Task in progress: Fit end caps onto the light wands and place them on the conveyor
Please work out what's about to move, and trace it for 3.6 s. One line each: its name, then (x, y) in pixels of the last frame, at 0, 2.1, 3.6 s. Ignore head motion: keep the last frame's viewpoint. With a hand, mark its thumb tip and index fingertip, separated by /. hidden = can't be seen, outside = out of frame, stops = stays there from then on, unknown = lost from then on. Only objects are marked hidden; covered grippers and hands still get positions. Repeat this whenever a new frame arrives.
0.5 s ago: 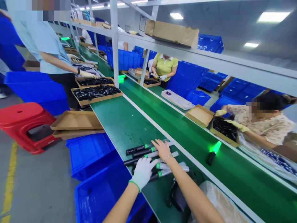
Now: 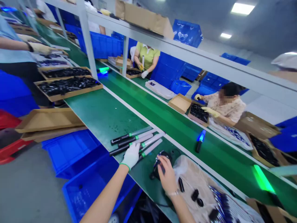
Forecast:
right hand: (160, 166)/(156, 157) outside/(232, 214) (225, 203)/(217, 199)

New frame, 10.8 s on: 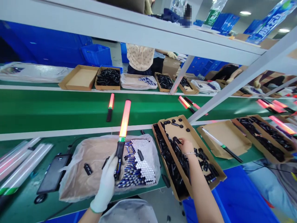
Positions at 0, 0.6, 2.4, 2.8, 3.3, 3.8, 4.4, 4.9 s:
light wand with black handle: (122, 139) (139, 135) hidden (129, 134) (77, 150) (73, 152) (86, 146) (97, 139)
black plastic cap: (177, 141) (137, 160) hidden hidden hidden hidden hidden hidden
black plastic cap: hidden hidden (181, 137) (140, 150) (106, 170) (67, 195) (74, 188) (89, 175)
left hand: (119, 157)/(122, 157) (133, 154)/(136, 145) unknown
right hand: (181, 143)/(179, 140) (146, 157)/(138, 158) (178, 141)/(178, 138) (143, 155)/(141, 148) (107, 176)/(107, 163) (77, 191)/(67, 186) (83, 187)/(72, 184) (96, 175)/(90, 169)

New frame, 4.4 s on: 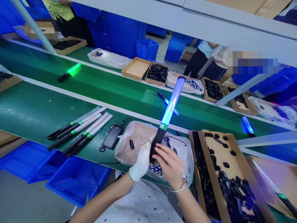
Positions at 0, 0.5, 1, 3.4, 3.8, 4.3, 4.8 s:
light wand with black handle: (164, 125) (168, 123) (171, 122) (105, 83) stops
light wand with black handle: hidden hidden hidden hidden (148, 108) (152, 111) (134, 120)
black plastic cap: (154, 152) (159, 148) (162, 146) hidden hidden hidden hidden
left hand: (149, 147)/(153, 139) (152, 146)/(154, 140) (154, 144)/(156, 139) (80, 150)/(84, 144) (82, 150)/(85, 143) (79, 150)/(82, 142) (135, 127)/(137, 124)
right hand: (157, 155)/(156, 149) (162, 150)/(161, 143) (166, 148)/(164, 142) unknown

